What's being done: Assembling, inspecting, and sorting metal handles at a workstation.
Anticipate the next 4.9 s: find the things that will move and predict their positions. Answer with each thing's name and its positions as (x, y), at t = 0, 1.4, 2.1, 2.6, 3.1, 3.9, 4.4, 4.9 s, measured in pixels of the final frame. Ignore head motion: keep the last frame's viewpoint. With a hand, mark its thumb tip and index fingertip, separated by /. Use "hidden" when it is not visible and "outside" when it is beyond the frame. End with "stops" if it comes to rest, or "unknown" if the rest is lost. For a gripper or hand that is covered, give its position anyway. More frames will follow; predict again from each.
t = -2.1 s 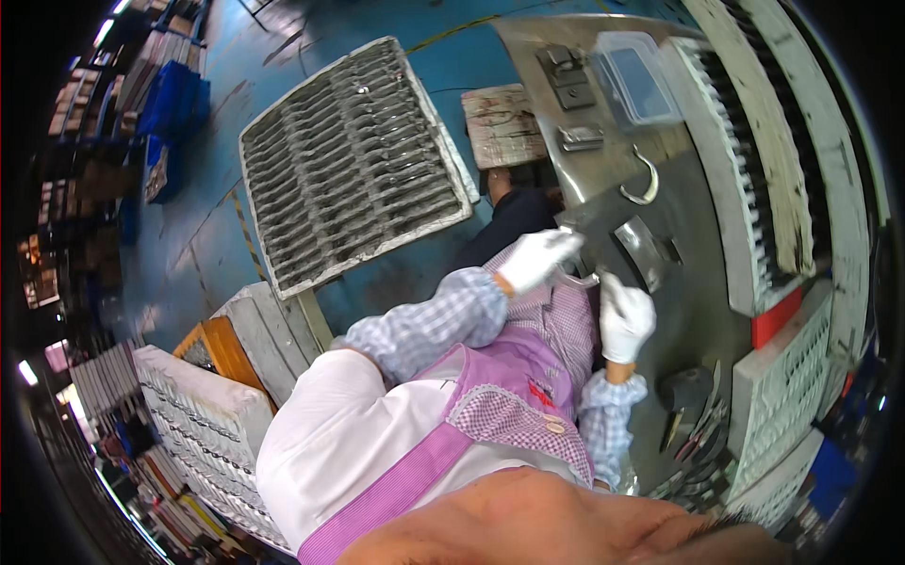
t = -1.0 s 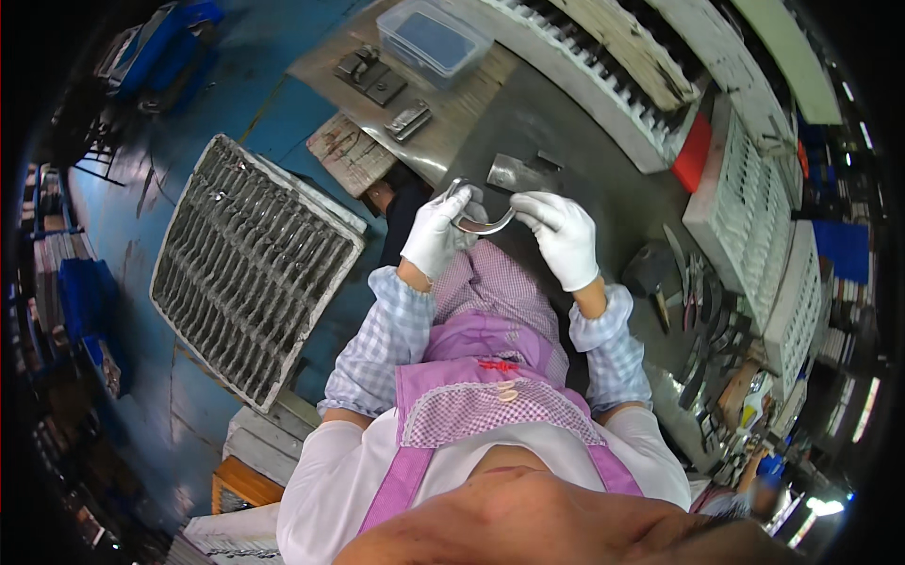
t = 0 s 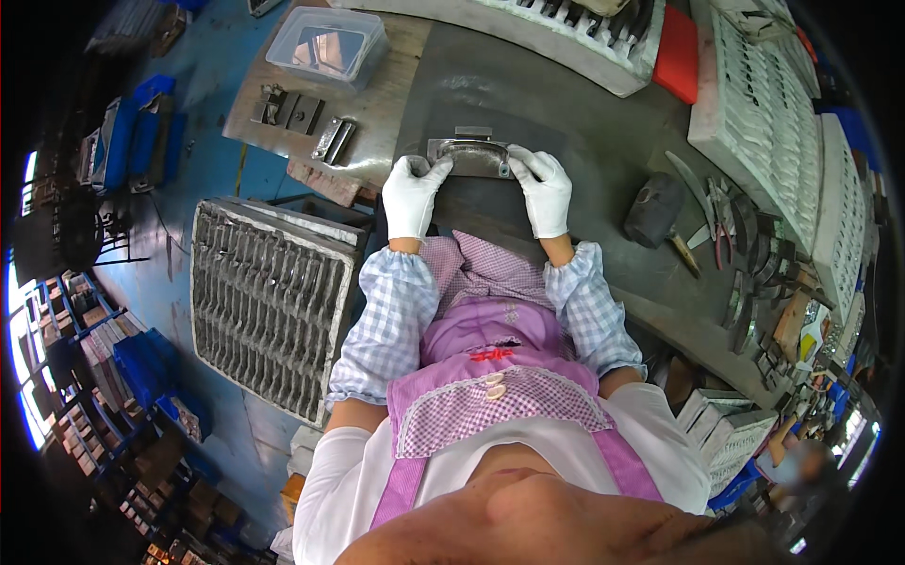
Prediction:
curved metal handle: (474, 145) (504, 207) (469, 145) (479, 143) (377, 259) hidden hidden hidden
black rubber mallet with wooden handle: (659, 216) (642, 251) (645, 233) stops
left hand: (447, 161)/(428, 172) (474, 217)/(484, 208) (453, 163)/(432, 163) (453, 161)/(434, 167) (363, 267)/(366, 265) (427, 211)/(428, 198) (477, 197)/(486, 186) (506, 191)/(517, 181)
right hand: (508, 164)/(513, 149) (648, 264)/(655, 251) (512, 158)/(512, 144) (514, 164)/(518, 148) (473, 229)/(465, 218) (707, 118)/(710, 111) (740, 69)/(747, 70) (775, 93)/(776, 94)

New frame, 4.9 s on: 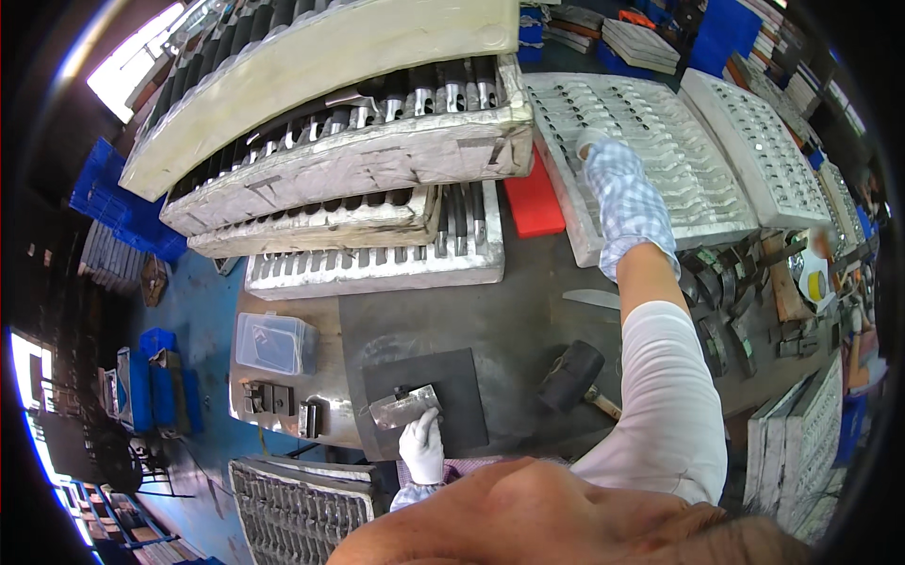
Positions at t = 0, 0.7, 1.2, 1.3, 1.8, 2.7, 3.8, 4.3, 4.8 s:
curved metal handle: hidden hidden hidden hidden (414, 322) (455, 313) stops
curved metal handle: hidden hidden hidden hidden hidden hidden (431, 430) (448, 442) (471, 436)
flat red plastic case: (534, 198) (534, 198) (534, 198) (534, 198) (534, 198) (534, 198) (534, 198) (534, 198) (515, 275)
left hand: (436, 421)/(437, 411) (421, 435)/(419, 426) (426, 444)/(426, 435) (397, 453)/(396, 446) (353, 332)/(362, 320) (340, 389)/(332, 381) (438, 424)/(454, 424) (462, 454)/(465, 447) (484, 453)/(484, 444)
right hand: (591, 133)/(593, 130) (543, 140)/(551, 140) (560, 125)/(568, 129) (558, 119)/(566, 123) (396, 297)/(401, 285) (511, 206)/(513, 214) (474, 358)/(466, 353) (470, 157)/(472, 136) (480, 232)/(480, 210)

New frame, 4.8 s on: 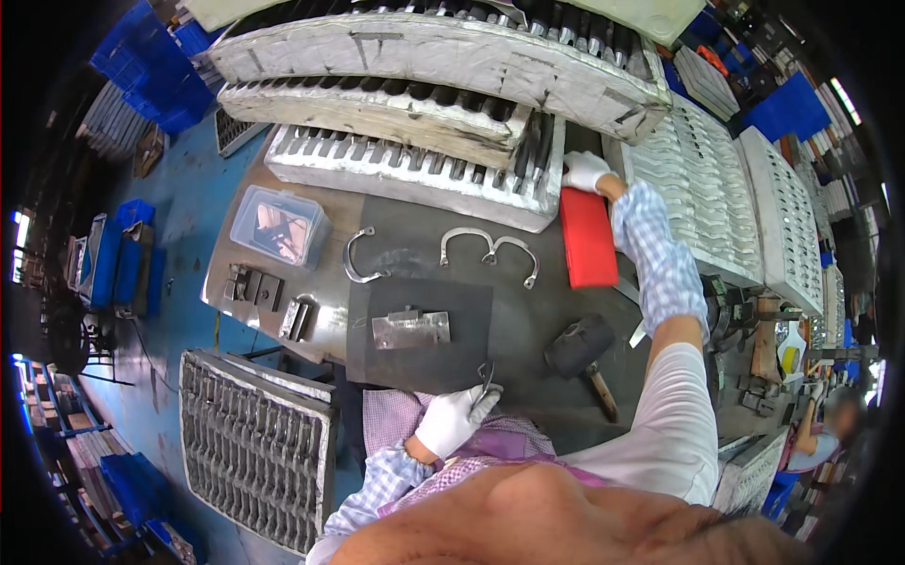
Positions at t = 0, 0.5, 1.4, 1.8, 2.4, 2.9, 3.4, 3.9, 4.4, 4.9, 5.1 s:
curved metal handle: (486, 377) (470, 400) (413, 316) (397, 333) (418, 384) (434, 358) (406, 323) (411, 323) (406, 317) (350, 404) (313, 441)
black rubber mallet with wooden handle: (583, 350) (583, 350) (583, 350) (583, 350) (565, 329) (584, 356) (597, 359) stops
left hand: (494, 399)/(494, 389) (463, 415)/(456, 408) (397, 333)/(379, 340) (390, 350)/(385, 356) (403, 402)/(405, 388) (427, 377)/(427, 372) (388, 335)/(377, 337) (384, 333)/(376, 344) (387, 332)/(373, 343) (342, 413)/(347, 411) (317, 449)/(303, 443)
right hand: (554, 184)/(560, 164) (473, 401)/(454, 377) (447, 329)/(447, 317) (426, 347)/(424, 333) (564, 360)/(567, 353) (601, 383)/(601, 369) (438, 333)/(436, 319) (444, 334)/(446, 319) (438, 332)/(438, 317) (428, 378)/(420, 369) (418, 377)/(412, 367)

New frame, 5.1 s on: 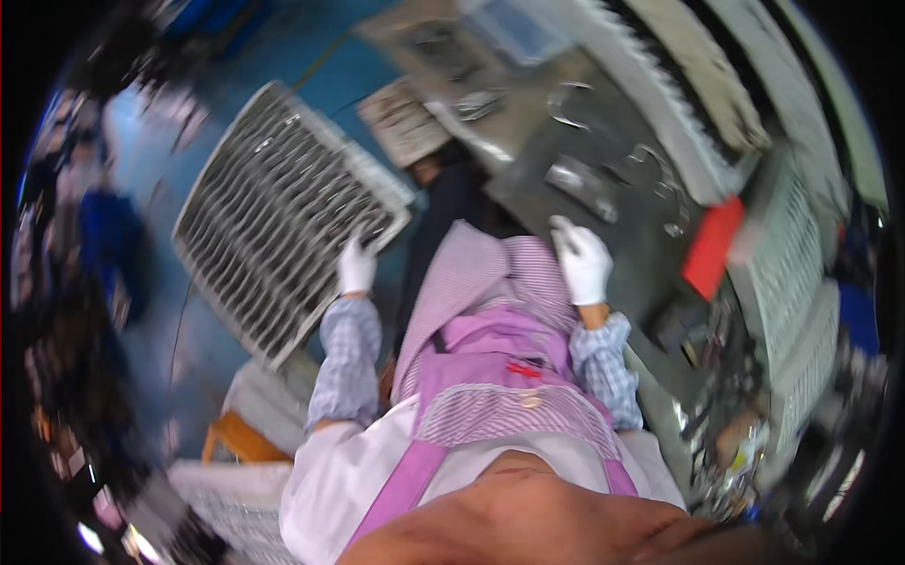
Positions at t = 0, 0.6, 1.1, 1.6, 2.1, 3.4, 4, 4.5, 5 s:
curved metal handle: (682, 205) (679, 211) (598, 254) (594, 181) (591, 182) (583, 225) (594, 185) (595, 182) (343, 193)
black rubber mallet with wooden handle: (679, 325) (679, 325) (679, 325) (679, 325) (679, 325) (666, 308) (673, 323) stops
left hand: (367, 241)/(355, 226) (576, 244)/(578, 231) (585, 260)/(581, 265) (561, 183)/(543, 180) (559, 183)/(536, 181) (567, 231)/(566, 224) (562, 184)/(543, 175) (563, 182)/(538, 177) (352, 192)/(349, 198)
right hand: (559, 235)/(560, 223) (672, 239)/(674, 235) (601, 264)/(607, 236) (616, 210)/(623, 200) (605, 208)/(616, 195) (676, 333)/(684, 319) (614, 214)/(620, 205) (610, 212)/(616, 202) (592, 226)/(594, 214)

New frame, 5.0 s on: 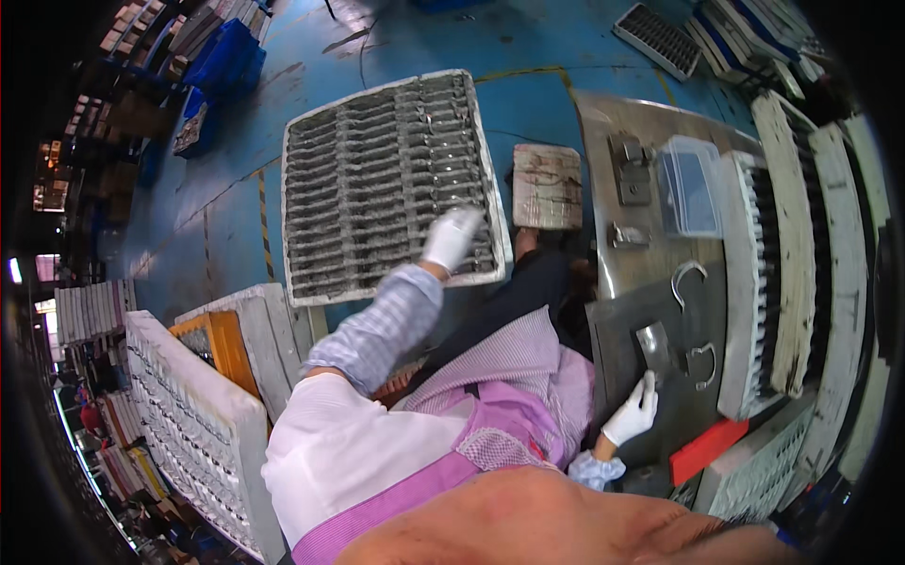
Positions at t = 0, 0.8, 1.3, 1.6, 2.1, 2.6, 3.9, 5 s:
curved metal handle: (711, 363) (705, 356) (724, 391) (655, 400) (666, 349) (661, 351) (626, 386) (665, 351)
black rubber mallet with wooden handle: (648, 482) (648, 482) (648, 482) (648, 482) (648, 482) (648, 482) (610, 487) (639, 489)
left hand: (483, 225)/(475, 226) (429, 125)/(428, 119) (624, 346)/(635, 338) (646, 385)/(647, 384) (622, 318)/(619, 317) (640, 335)/(624, 322) (607, 369)/(614, 372) (643, 337)/(628, 319)
right hand: (639, 384)/(646, 375) (683, 357)/(698, 351) (703, 415)/(712, 407) (637, 417)/(640, 404) (656, 373)/(660, 369) (655, 380)/(664, 377) (612, 469)/(623, 461) (660, 381)/(672, 377)

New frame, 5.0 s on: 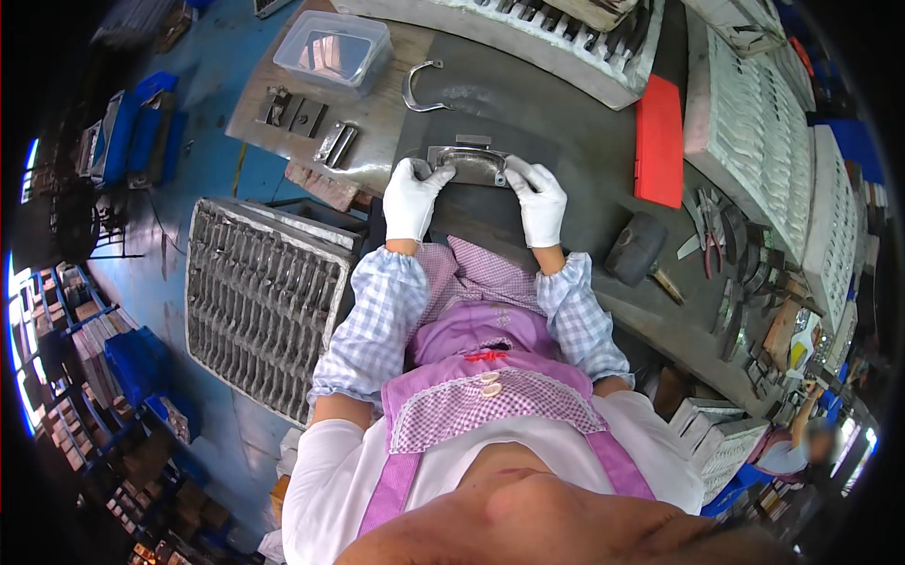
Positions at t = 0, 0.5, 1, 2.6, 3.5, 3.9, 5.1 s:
curved metal handle: (407, 86) (407, 86) (407, 86) (475, 155) (483, 210) (482, 209) (468, 154)
curved metal handle: (472, 153) (296, 255) hidden hidden hidden hidden hidden
black rubber mallet with wooden handle: (639, 253) (639, 253) (639, 253) (639, 253) (624, 226) (533, 223) (637, 233)
left hand: (450, 168)/(427, 174) (302, 259)/(297, 252) (200, 292)/(202, 296) (451, 171)/(426, 180) (461, 229)/(463, 222) (459, 222)/(464, 218) (448, 173)/(424, 180)
right hand: (508, 172)/(514, 155) (476, 202)/(473, 187) (540, 189)/(533, 174) (508, 178)/(511, 166) (609, 253)/(613, 244) (606, 259)/(607, 239) (501, 174)/(510, 154)

